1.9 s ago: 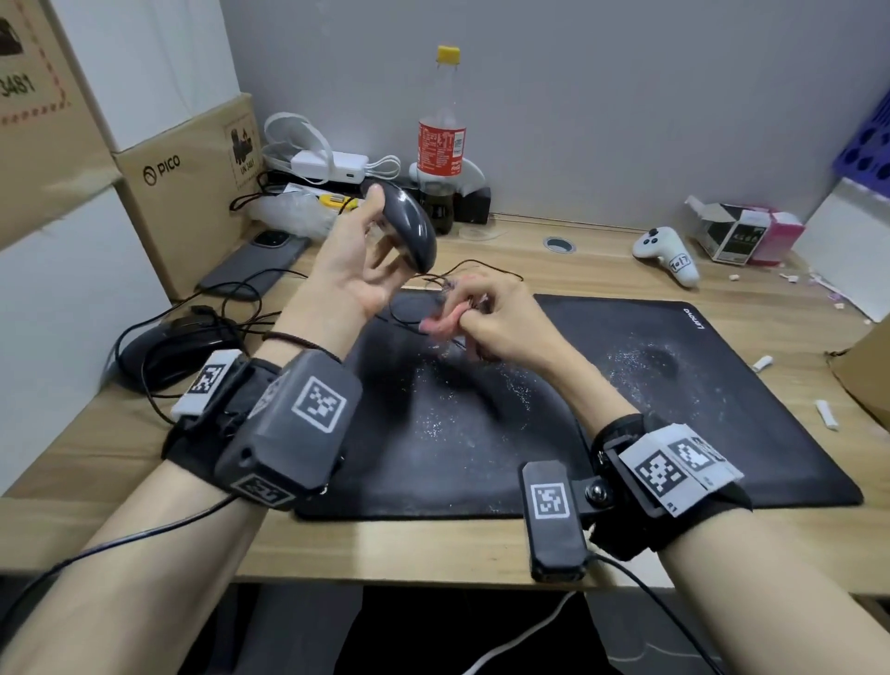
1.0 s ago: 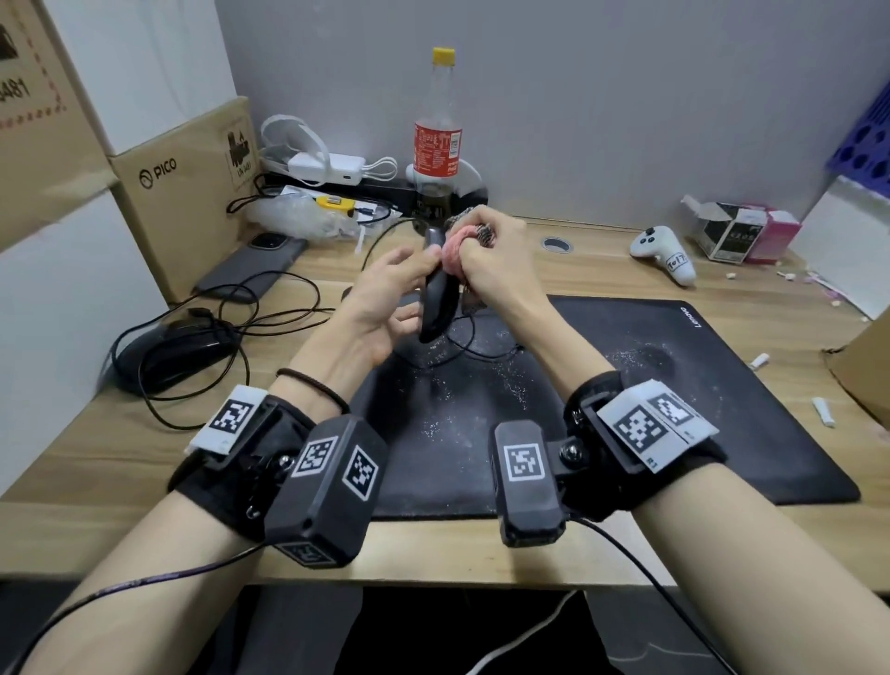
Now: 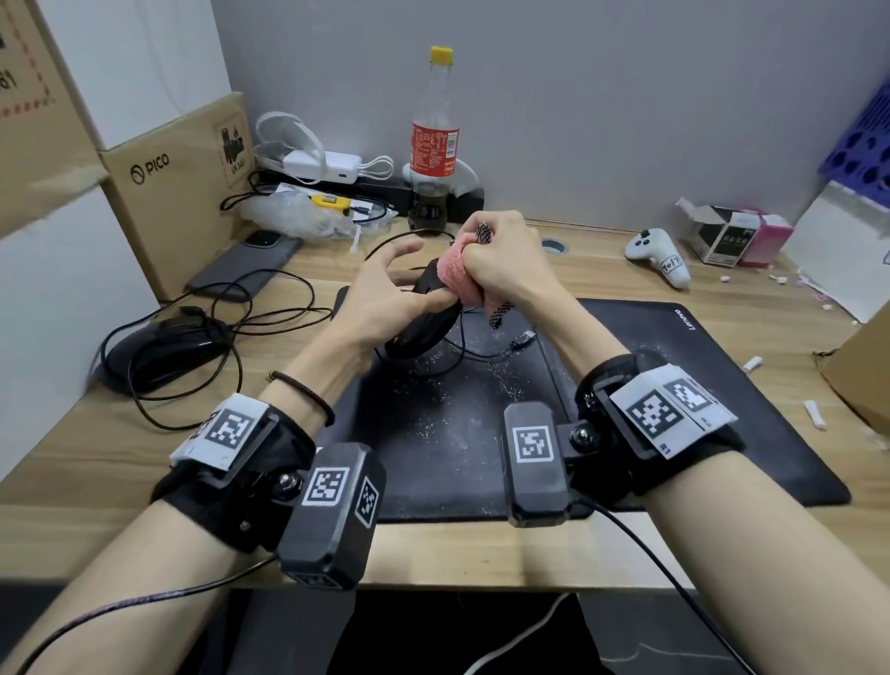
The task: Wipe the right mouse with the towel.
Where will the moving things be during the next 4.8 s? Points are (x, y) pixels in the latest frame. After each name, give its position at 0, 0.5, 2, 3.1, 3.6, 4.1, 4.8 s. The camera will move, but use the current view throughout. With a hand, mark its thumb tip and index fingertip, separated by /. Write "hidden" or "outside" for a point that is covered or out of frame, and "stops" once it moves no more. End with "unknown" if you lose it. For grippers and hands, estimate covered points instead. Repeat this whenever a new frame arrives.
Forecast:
black wired mouse: (424, 315) (435, 291) (366, 262) (409, 294) (366, 272) (412, 297) (395, 313)
pink towel: (460, 270) (489, 278) (452, 264) (399, 248) (430, 313) (449, 269) (412, 312)
left hand: (457, 293)/(428, 241) (456, 270)/(433, 230) (351, 232)/(392, 228) (408, 235)/(433, 231) (333, 235)/(371, 241) (419, 260)/(442, 270) (389, 258)/(410, 276)
right hand: (476, 247)/(453, 254) (484, 256)/(464, 253) (465, 237)/(448, 230) (417, 246)/(388, 234) (433, 311)/(427, 317) (457, 268)/(438, 255) (428, 297)/(405, 305)

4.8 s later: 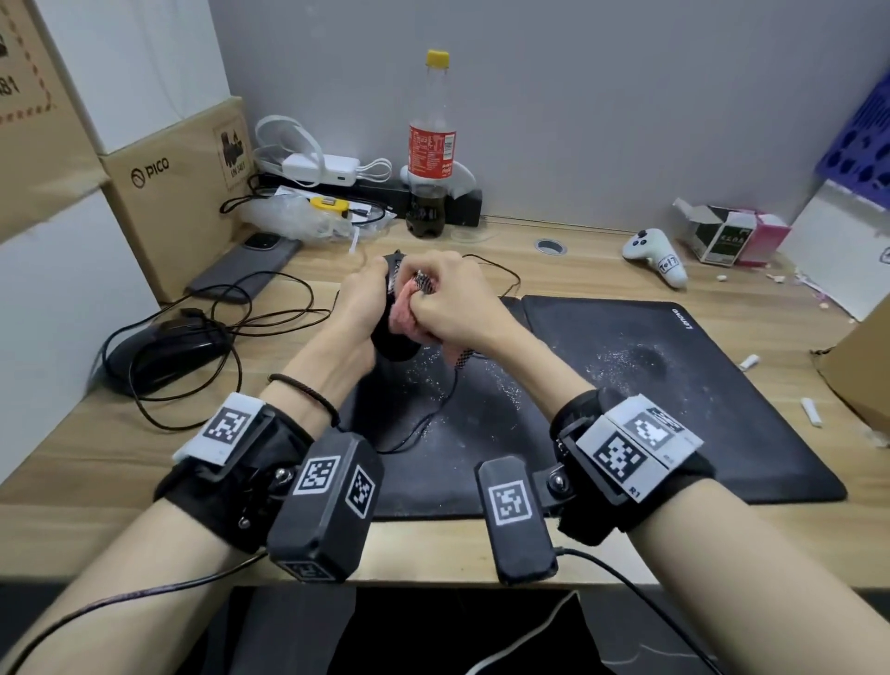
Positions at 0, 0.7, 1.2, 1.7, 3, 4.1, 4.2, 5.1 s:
black wired mouse: (392, 313) (382, 279) (418, 292) (386, 296) (366, 253) (388, 289) (392, 293) (386, 287)
pink towel: (409, 312) (428, 334) (443, 242) (407, 285) (418, 305) (419, 305) (417, 294) (400, 247)
left hand: (386, 260)/(407, 277) (370, 233)/(396, 248) (406, 244)/(433, 253) (395, 257)/(417, 258) (344, 254)/(360, 245) (382, 264)/(398, 267) (386, 246)/(412, 271) (365, 226)/(417, 242)
right hand: (424, 297)/(401, 305) (431, 308)/(411, 307) (433, 236)/(439, 227) (422, 265)/(401, 258) (425, 277)/(401, 270) (420, 279)/(413, 275) (422, 274)/(411, 268) (393, 246)/(384, 234)

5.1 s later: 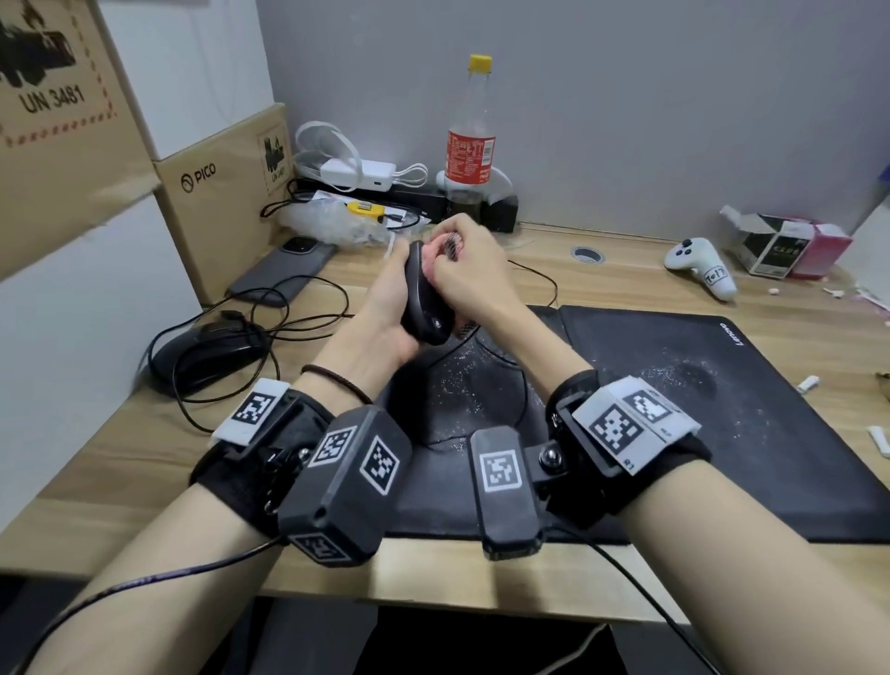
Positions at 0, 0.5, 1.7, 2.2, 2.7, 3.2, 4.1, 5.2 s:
black wired mouse: (424, 295) (416, 309) (427, 299) (395, 274) (433, 290) (402, 260) (447, 305) (422, 303)
pink towel: (441, 255) (425, 266) (449, 262) (432, 284) (482, 243) (461, 289) (474, 234) (494, 224)
left hand: (406, 232)/(458, 250) (402, 242)/(446, 262) (397, 247)/(448, 260) (377, 238)/(427, 251) (419, 232)/(464, 249) (374, 232)/(411, 238) (443, 247)/(472, 271) (420, 252)/(438, 273)
right hand: (433, 253)/(425, 241) (411, 265)/(407, 258) (449, 266)/(428, 259) (430, 304)/(417, 289) (456, 251)/(459, 239) (444, 301)/(444, 287) (457, 237)/(451, 219) (505, 210)/(495, 185)

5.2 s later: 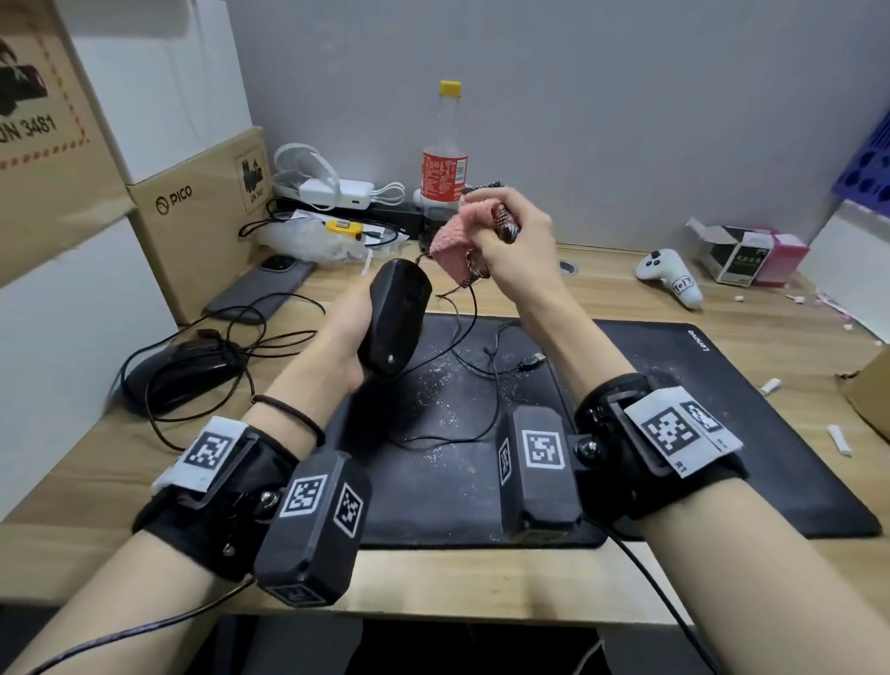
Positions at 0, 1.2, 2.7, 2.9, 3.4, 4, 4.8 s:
black wired mouse: (395, 317) (364, 294) (415, 283) (420, 280) (420, 270) (421, 277) (421, 262)
pink towel: (462, 241) (406, 320) (476, 267) (480, 268) (491, 276) (491, 255) (474, 266)
left hand: (392, 268)/(409, 288) (350, 258)/(385, 281) (439, 299)/(406, 245) (447, 303)/(405, 237) (433, 288)/(393, 251) (445, 298)/(385, 241) (437, 281)/(402, 234)
right hand: (471, 227)/(460, 204) (393, 323)/(401, 309) (448, 255)/(462, 252) (455, 253)/(468, 252) (485, 260)/(503, 252) (483, 239)/(493, 228) (469, 277)/(457, 254)

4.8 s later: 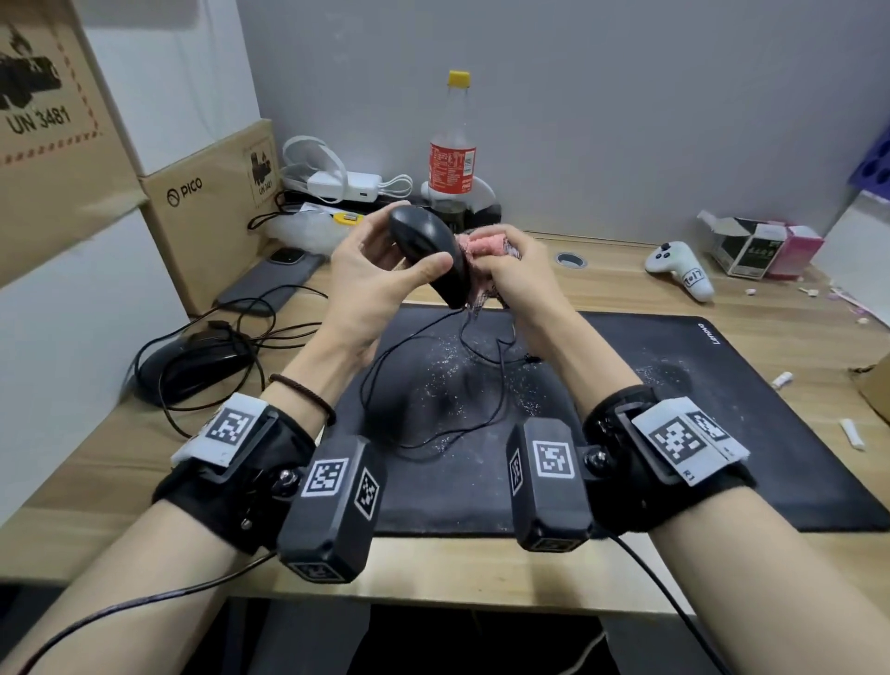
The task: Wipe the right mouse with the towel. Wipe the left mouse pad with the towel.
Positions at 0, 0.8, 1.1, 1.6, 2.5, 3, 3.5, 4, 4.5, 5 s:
black wired mouse: (430, 253) (464, 283) (459, 291) (412, 225) (408, 227) (397, 249) (360, 255) (253, 335) (211, 380) (149, 476)
pink towel: (483, 257) (454, 209) (439, 221) (486, 269) (457, 279) (426, 290) (417, 302) (338, 363) (387, 368) (404, 375)
left hand: (445, 273)/(410, 225) (482, 282)/(471, 246) (466, 275)/(459, 242) (389, 200)/(391, 189) (378, 205)/(373, 207) (371, 223)/(370, 231) (342, 222)/(372, 239) (223, 301)/(264, 298) (192, 344)/(202, 347) (235, 335)/(238, 286)
right hand: (478, 268)/(466, 246) (456, 216)/(438, 215) (444, 227)/(423, 230) (493, 251)/(478, 249) (450, 259)/(453, 253) (426, 290)/(425, 288) (422, 284)/(417, 306) (340, 356)/(346, 360) (384, 364)/(384, 361) (412, 373)/(401, 380)

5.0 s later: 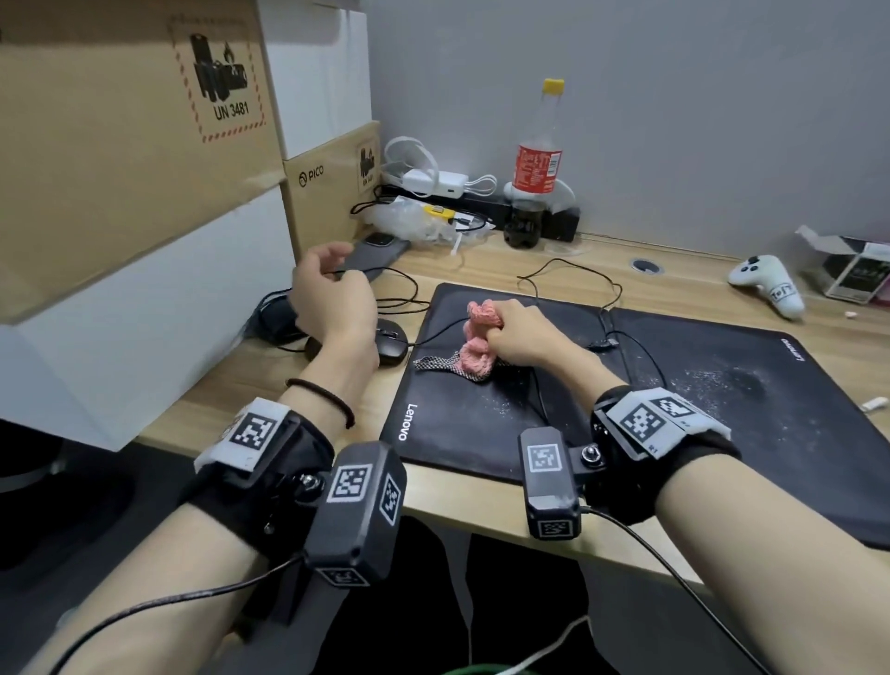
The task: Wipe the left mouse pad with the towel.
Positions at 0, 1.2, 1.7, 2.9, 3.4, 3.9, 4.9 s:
pink towel: (476, 342) (525, 311) (524, 304) (512, 312) (525, 297) (574, 306) (513, 282)
left hand: (343, 288)/(352, 248) (416, 276)/(430, 279) (397, 231)/(405, 265) (502, 217)/(486, 276) (495, 263)/(485, 299) (375, 253)/(385, 271) (494, 241)/(483, 272)
right hand: (483, 341)/(472, 347) (527, 316)/(516, 308) (530, 308)/(510, 301) (527, 310)/(509, 303) (536, 291)/(514, 281) (586, 307)/(564, 298) (510, 292)/(500, 267)

